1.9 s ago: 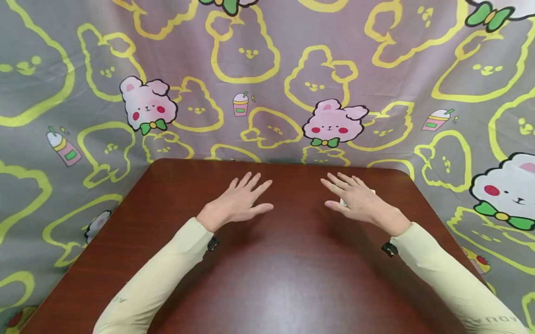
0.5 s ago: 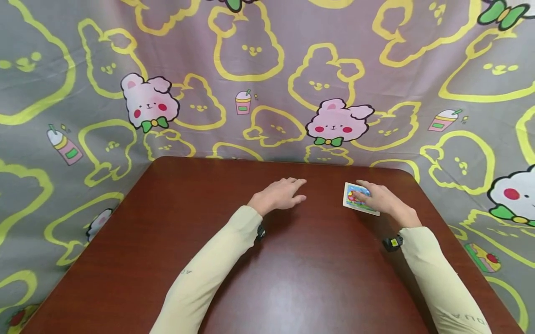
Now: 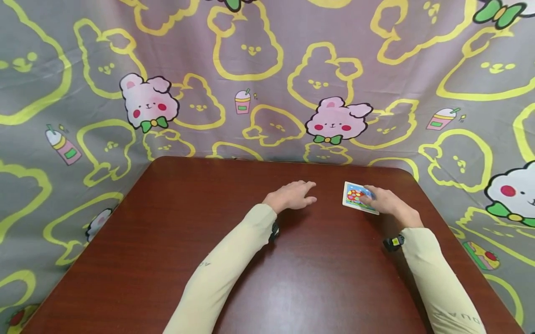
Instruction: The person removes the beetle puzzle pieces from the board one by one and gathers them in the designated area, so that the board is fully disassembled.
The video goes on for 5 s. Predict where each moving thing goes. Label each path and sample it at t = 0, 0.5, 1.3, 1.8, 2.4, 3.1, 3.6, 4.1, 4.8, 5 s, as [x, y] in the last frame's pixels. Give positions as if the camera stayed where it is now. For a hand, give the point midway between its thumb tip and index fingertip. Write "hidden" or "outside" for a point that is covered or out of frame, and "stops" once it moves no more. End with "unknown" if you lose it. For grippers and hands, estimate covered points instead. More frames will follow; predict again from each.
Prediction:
wooden beetle puzzle board: [361, 198] [359, 198] [346, 200] [337, 200] [329, 201] [309, 203] [289, 205] [286, 206] stops
blue puzzle piece with red patch: [352, 188] [351, 189] [336, 192] [328, 192] [320, 193] [301, 195] [280, 197] [278, 198] stops
blue puzzle edge piece: [361, 190] [360, 191] [345, 193] [336, 193] [328, 194] [309, 196] [289, 197] [286, 198] stops
blue puzzle corner piece: hidden [369, 193] [354, 194] [345, 193] [338, 194] [318, 196] [298, 197] [295, 198] hidden hidden
left hand: [316, 192] [323, 197] [328, 200] [330, 201] [320, 202] [299, 204] [279, 207] [276, 211] stops
right hand: [363, 193] [365, 204] [352, 202] [345, 202] [336, 207] [318, 211] [298, 210] [296, 211] [286, 201] [282, 200]

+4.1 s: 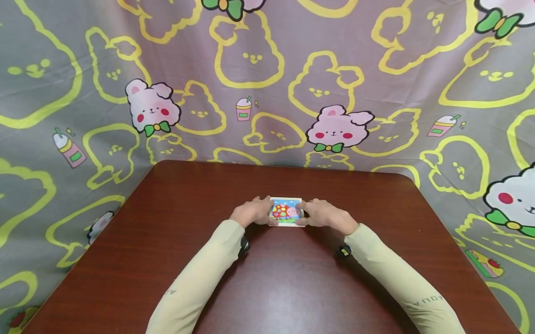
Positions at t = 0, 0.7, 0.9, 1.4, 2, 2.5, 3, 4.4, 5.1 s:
right hand: [296, 217] [285, 207] [282, 206] [278, 205] [275, 207] [274, 208] [274, 207] [280, 202] [278, 200]

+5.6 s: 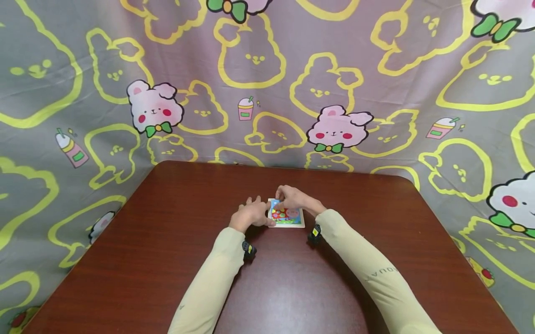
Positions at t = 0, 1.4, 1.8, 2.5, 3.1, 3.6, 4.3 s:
blue puzzle piece with red patch: [276, 203] [277, 198] [286, 195] [309, 198] [329, 204] [335, 205] [336, 206]
right hand: [276, 204] [276, 196] [285, 193] [308, 196] [328, 202] [335, 204] [315, 198]

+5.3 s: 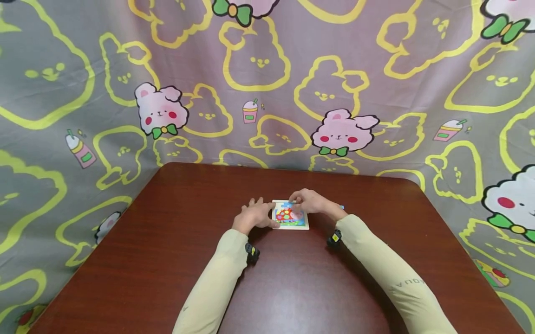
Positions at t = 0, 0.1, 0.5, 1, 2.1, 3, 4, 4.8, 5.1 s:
blue puzzle edge piece: [288, 206] [288, 206] [288, 206] [287, 206] [288, 206] [295, 201] [324, 204] [347, 207] [352, 208]
right hand: [290, 206] [290, 206] [289, 207] [289, 207] [287, 207] [294, 201] [325, 205] [346, 207] [352, 207]

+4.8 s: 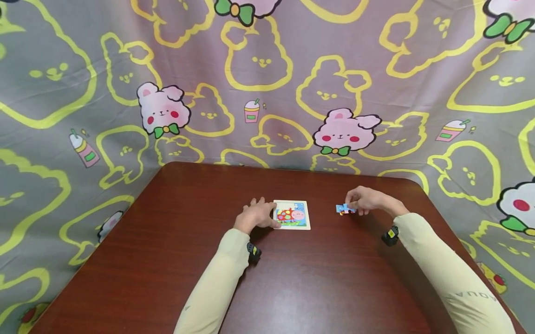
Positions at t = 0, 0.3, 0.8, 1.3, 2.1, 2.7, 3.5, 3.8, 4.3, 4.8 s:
right hand: [348, 208] [354, 207] [358, 210] [347, 203] [312, 203] [302, 207] stops

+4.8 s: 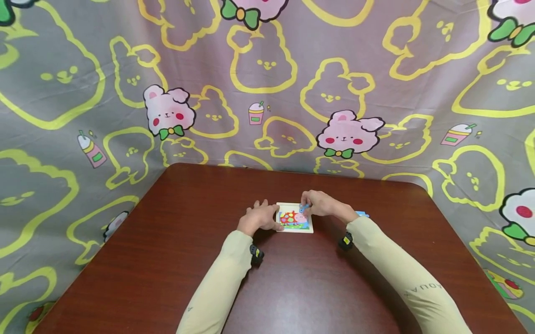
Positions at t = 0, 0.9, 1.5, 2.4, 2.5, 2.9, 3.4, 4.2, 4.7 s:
blue puzzle corner piece: [304, 209] [317, 202] [338, 202] [367, 205] [370, 206] [376, 209] [378, 211] stops
right hand: [302, 210] [316, 201] [339, 200] [367, 204] [369, 204] [376, 206] [376, 208] [374, 204] [351, 199]

